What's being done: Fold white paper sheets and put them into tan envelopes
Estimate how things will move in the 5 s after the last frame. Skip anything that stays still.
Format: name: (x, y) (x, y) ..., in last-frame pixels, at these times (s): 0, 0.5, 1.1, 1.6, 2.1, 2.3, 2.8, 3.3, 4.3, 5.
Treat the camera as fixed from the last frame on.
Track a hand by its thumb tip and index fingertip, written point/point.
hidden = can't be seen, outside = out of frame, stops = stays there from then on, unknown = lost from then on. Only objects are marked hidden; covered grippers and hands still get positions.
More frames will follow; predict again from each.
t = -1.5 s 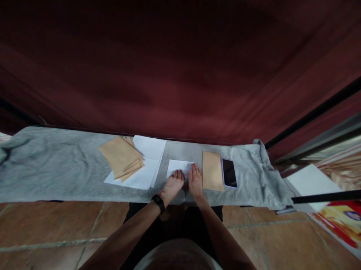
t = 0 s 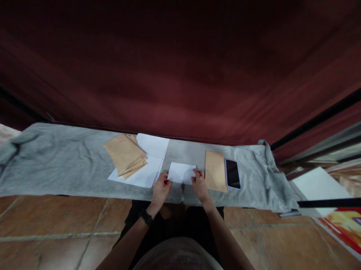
left hand: (169, 180)/(169, 176) (179, 187)/(183, 175) (177, 187)/(173, 175) (178, 185)/(174, 172) (188, 180)/(189, 169) (186, 177)/(186, 167) (183, 177)/(180, 165) (177, 175)/(173, 164) (189, 176)/(190, 166) (184, 182)/(187, 172)
right hand: (194, 178)/(192, 170) (185, 182)/(185, 173) (185, 189)/(191, 177) (187, 189)/(194, 177) (190, 184)/(191, 174) (187, 180)/(186, 170) (186, 177)/(191, 168) (189, 177)/(195, 168) (192, 179)/(194, 169) (192, 180)/(194, 169)

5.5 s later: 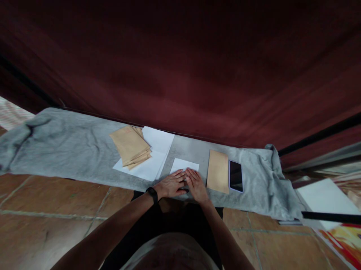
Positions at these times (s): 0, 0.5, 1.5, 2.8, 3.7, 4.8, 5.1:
left hand: (186, 193)/(189, 184) (186, 193)/(191, 185) (186, 192)/(191, 183) (183, 172)/(182, 162) (193, 176)/(200, 168) (190, 175)/(193, 166) (186, 174)/(186, 162)
right hand: (188, 179)/(185, 171) (189, 174)/(188, 166) (190, 172)/(192, 163) (193, 176)/(197, 167) (194, 176)/(198, 167) (194, 178)/(195, 168) (195, 179)/(195, 168)

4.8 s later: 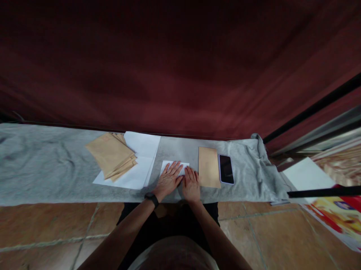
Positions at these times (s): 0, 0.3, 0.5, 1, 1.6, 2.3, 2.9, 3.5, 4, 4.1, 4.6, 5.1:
left hand: (181, 177)/(183, 167) (176, 176)/(176, 164) (174, 174)/(172, 163) (172, 172)/(169, 160) (164, 172)/(164, 163) (170, 181)/(167, 169) (170, 182)/(167, 170) (170, 181)/(164, 169) (169, 181)/(166, 169) (169, 181)/(166, 169) (169, 176)/(166, 166) unknown
right hand: (185, 179)/(185, 169) (186, 180)/(185, 169) (186, 181)/(185, 169) (187, 183)/(185, 171) (188, 184)/(186, 173) (187, 184)/(186, 173) (175, 189)/(175, 178) (180, 188)/(185, 177) (176, 177)/(177, 167) (176, 176)/(178, 166) (180, 175)/(184, 166) (174, 181)/(177, 169)

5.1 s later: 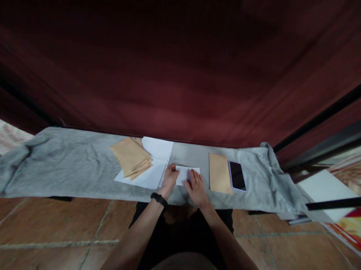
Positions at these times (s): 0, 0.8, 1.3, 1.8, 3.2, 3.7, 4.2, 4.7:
folded white paper: (186, 175) (191, 177) stops
tan envelope: (129, 155) (129, 154) (155, 168) (163, 185) (167, 195) (177, 198) (185, 229) (171, 212)
right hand: (187, 183)/(190, 171) (198, 175)/(199, 170) (182, 178)/(180, 175) (183, 192)/(176, 185) (185, 194)/(183, 196) (200, 195)/(194, 195) unknown

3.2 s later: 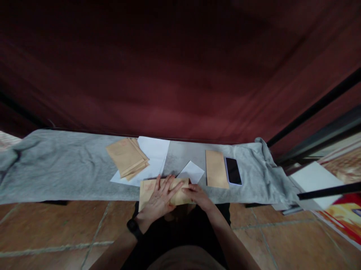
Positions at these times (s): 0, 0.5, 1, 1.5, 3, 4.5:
folded white paper: (191, 174) (191, 174) (191, 174) (191, 174) (188, 185) (192, 185)
tan envelope: (165, 194) (175, 195) (183, 226) (169, 210) (154, 202) (170, 195)
left hand: (174, 203)/(182, 183) (165, 206)/(175, 185) (172, 241)/(186, 215) (161, 220)/(172, 200) (153, 213)/(150, 191) (165, 204)/(165, 183)
right hand: (182, 191)/(180, 194) (197, 192)/(191, 192) unknown

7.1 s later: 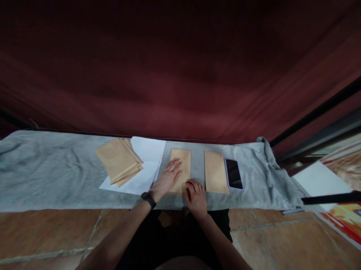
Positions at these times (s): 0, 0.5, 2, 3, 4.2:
left hand: (180, 173)/(183, 164) (186, 163)/(190, 156) (179, 200)/(188, 190) (177, 201)/(184, 194) (177, 199)/(182, 192)
right hand: (187, 191)/(185, 185) (186, 191)/(183, 183) (181, 165)/(179, 156) (177, 185)/(172, 176) (179, 181)/(176, 171)

